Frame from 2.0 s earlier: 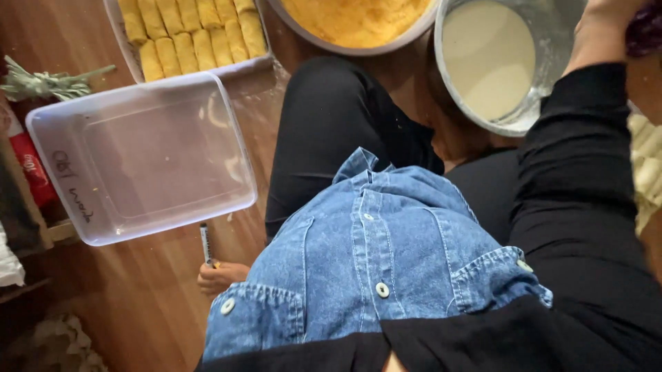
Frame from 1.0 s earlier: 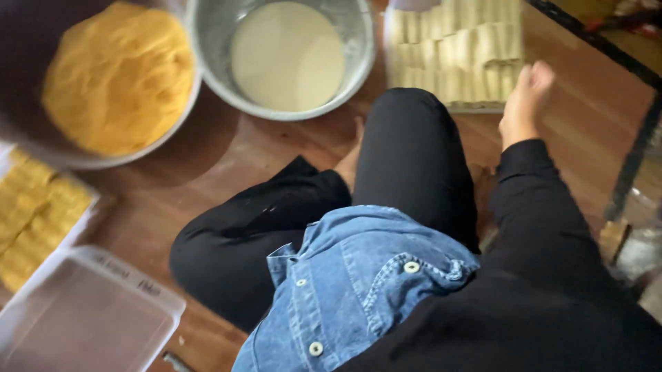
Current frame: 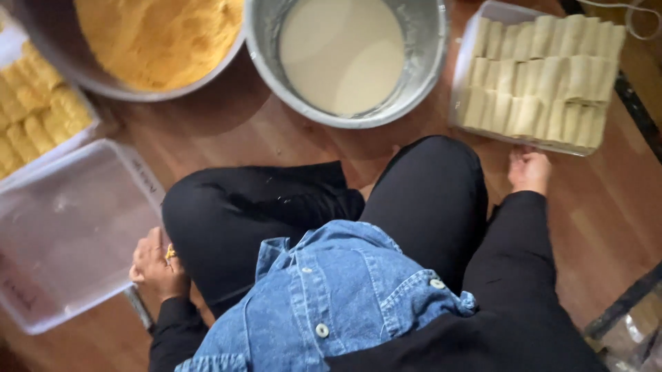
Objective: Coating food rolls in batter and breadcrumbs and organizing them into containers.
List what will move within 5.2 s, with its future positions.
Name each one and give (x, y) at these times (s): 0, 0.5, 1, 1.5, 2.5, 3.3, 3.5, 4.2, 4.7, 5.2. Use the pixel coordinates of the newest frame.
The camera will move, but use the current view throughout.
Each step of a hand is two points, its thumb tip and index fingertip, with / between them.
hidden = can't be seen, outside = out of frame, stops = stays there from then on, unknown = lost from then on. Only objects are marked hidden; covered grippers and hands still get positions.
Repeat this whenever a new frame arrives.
grey metal basin of batter: (346, 46) (346, 46) (346, 46) (327, 26) (311, 69) (330, 34) stops
dark basin of breadcrumbs: (140, 36) (140, 36) (140, 36) (140, 36) (140, 36) (139, 32) (142, 23) (149, 26) (130, 36) (95, 67)
plastic tray of uncoated rolls: (538, 79) (503, 81) (503, 81) (503, 81) (503, 81) (539, 55) (530, 51) (521, 47) (555, 45) (555, 45)
clear plastic container with handwritten label: (78, 236) (90, 204) stops
food roll: hidden hidden hidden hidden hidden hidden hidden (449, 88) (474, 81) (421, 26)
left hand: (175, 244)/(158, 229) (184, 299)/(166, 312) (256, 280)/(235, 294) (155, 299)/(134, 322) (184, 140)/(167, 113) (225, 100)/(211, 73) (233, 95)/(220, 67) (238, 93)/(220, 58) (216, 76)/(219, 67) (170, 79)/(152, 49)
right hand: (526, 159)/(532, 147) outside (292, 49)/(296, 43) (296, 122)/(297, 103) (322, 142)/(315, 128) (547, 131)/(548, 125) (538, 126)/(541, 130) (565, 115)/(560, 112) (466, 82)/(482, 79) (400, 34)/(403, 10)

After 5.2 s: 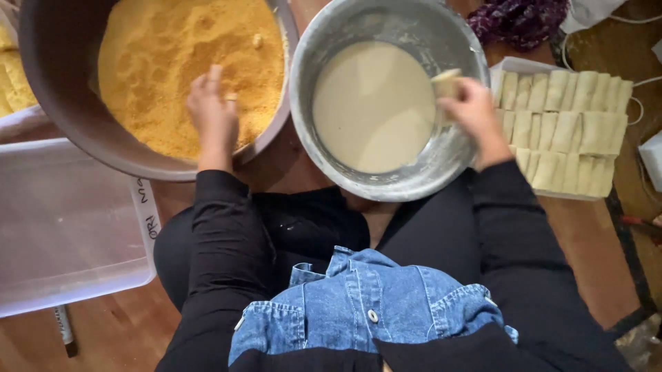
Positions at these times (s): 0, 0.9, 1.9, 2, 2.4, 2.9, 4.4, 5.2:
dark basin of breadcrumbs: (160, 74) (176, 85) (184, 76) stops
food roll: (446, 93) (396, 94) (276, 125) (256, 120) (245, 121) (260, 114) (235, 71) (211, 24)
food roll: hidden hidden hidden hidden (500, 156) (503, 153) (394, 106) (377, 71)
left hand: (227, 98)/(218, 68) (263, 115)/(258, 113) (247, 96)/(257, 90) (257, 113)/(259, 107) (260, 87)/(246, 94) (294, 118)/(285, 105) (253, 77)/(245, 62) (256, 130)/(236, 124)
right hand: (443, 104)/(448, 84) (394, 72)/(380, 85) (294, 121)/(284, 107) (297, 96)/(301, 94) (511, 156)/(520, 158) (525, 150)/(530, 152) (398, 108)/(402, 95) (369, 92)/(346, 46)

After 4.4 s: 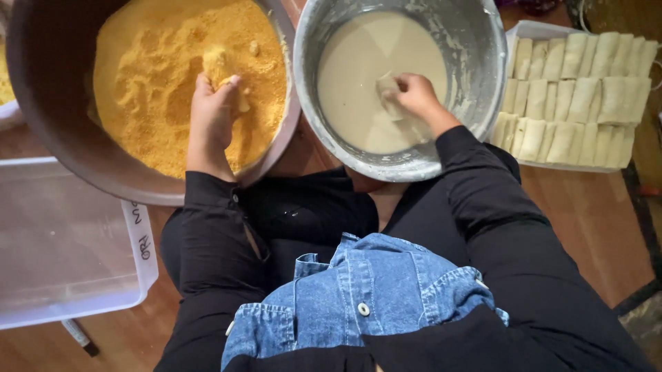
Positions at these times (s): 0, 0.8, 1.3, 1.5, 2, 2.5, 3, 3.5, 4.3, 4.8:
food roll: (222, 74) (201, 31) stops
food roll: (390, 95) (363, 63) (246, 113) (247, 107) (259, 108) (241, 95) (234, 34) stops
food roll: hidden hidden hidden (525, 124) (537, 115) (392, 87) (415, 52) (301, 94) (263, 114) (266, 104)
food roll: hidden hidden hidden hidden hidden hidden hidden hidden (548, 153) (528, 71)
left hand: (234, 81)/(226, 66) (247, 133)/(227, 128) (257, 124)/(248, 109) (245, 90)/(239, 96) (247, 86)/(246, 75) (254, 93)/(251, 89) (280, 108)/(265, 94) (254, 106)/(253, 116) (241, 95)/(241, 104) (280, 114)/(271, 103)
right hand: (391, 97)/(394, 83) (349, 87)/(321, 41) (395, 65)/(387, 56) (519, 123)/(529, 115) (530, 118)/(545, 112) (398, 95)/(395, 84) (397, 53)/(410, 34) (319, 100)/(294, 87) (540, 150)/(551, 146) (532, 74)/(529, 63)

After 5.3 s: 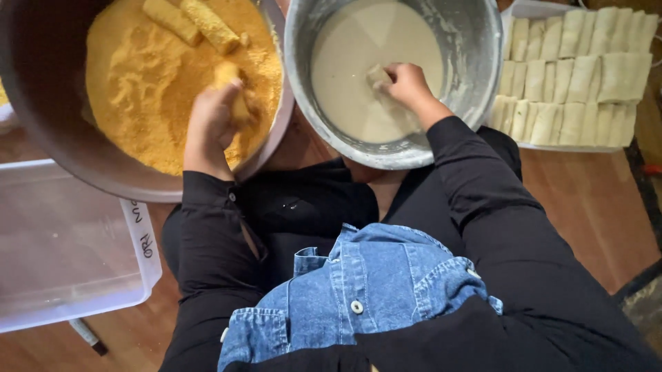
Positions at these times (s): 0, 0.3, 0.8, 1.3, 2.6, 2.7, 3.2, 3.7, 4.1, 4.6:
food roll: (232, 91) (156, 44) stops
food roll: (380, 81) (386, 47) (314, 56) (214, 97) (237, 108) (224, 107) (218, 114) (204, 102) (146, 123) (116, 264)
left hand: (233, 84)/(241, 88) (201, 79)/(160, 72) (244, 119)/(228, 110) (229, 107)/(204, 94) (253, 126)/(240, 105) (244, 127)/(224, 94) (237, 129)/(224, 104) (212, 108)/(199, 94) (158, 120)/(122, 107) (124, 263)/(108, 253)
right hand: (381, 88)/(383, 76) (369, 55)/(380, 27) (319, 77)/(295, 44) (311, 72)/(305, 69) (377, 101)/(375, 98) (377, 102)/(374, 98) (377, 100)/(375, 96) (372, 103)/(371, 101) (371, 106)/(369, 103) (360, 105)/(357, 102)

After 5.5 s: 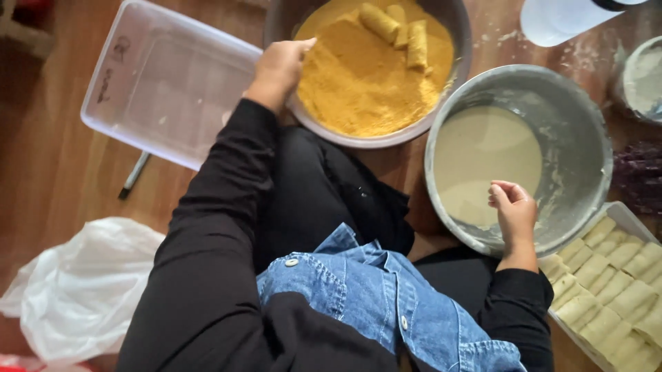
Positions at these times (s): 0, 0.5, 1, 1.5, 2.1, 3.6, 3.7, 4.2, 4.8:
food roll: (397, 26) (397, 26) (397, 26) (397, 26) (397, 26) (207, 112) (211, 134) (229, 134) (229, 134)
food roll: (417, 44) (417, 44) (417, 44) (417, 44) (417, 44) (417, 44) (417, 44) (417, 44) (430, 56)
food roll: (379, 23) (382, 26) (340, 37) (212, 114) (237, 143) stops
food roll: (237, 141) (251, 146) stops
left hand: (312, 51)/(312, 42) (380, 33)/(389, 14) (343, 44)/(344, 27) (211, 120)/(204, 104) (241, 78)/(232, 65) (200, 120)/(209, 100) (209, 136)/(205, 114) (357, 31)/(355, 19) (420, 72)/(432, 53)

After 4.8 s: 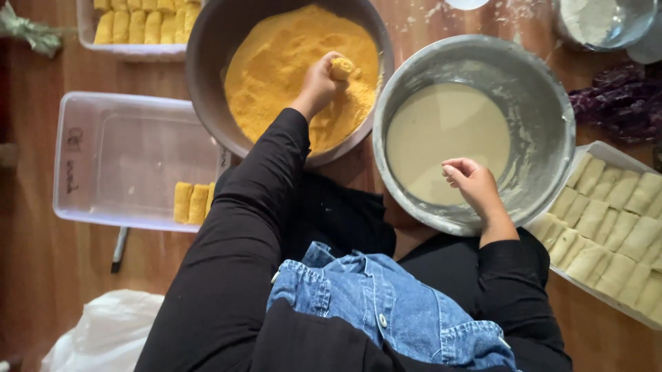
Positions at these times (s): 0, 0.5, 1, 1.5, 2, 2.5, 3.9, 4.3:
food roll: (341, 69) (189, 111) (151, 186) (181, 192) stops
food roll: hidden hidden hidden hidden (626, 237) (644, 183) (505, 130) (366, 120)
left hand: (341, 85)/(345, 65) (186, 96)/(193, 92) (160, 185)/(149, 172) (184, 124)/(172, 110) (385, 72)/(388, 59) (364, 65)/(366, 59) (356, 114)/(336, 92) (351, 84)/(344, 110)
right hand: (450, 170)/(444, 166) (445, 167)/(442, 165) (446, 161)/(444, 157) (621, 236)/(623, 229) (598, 230)/(613, 229) (637, 184)/(647, 183) (496, 138)/(500, 138) (388, 104)/(387, 102)

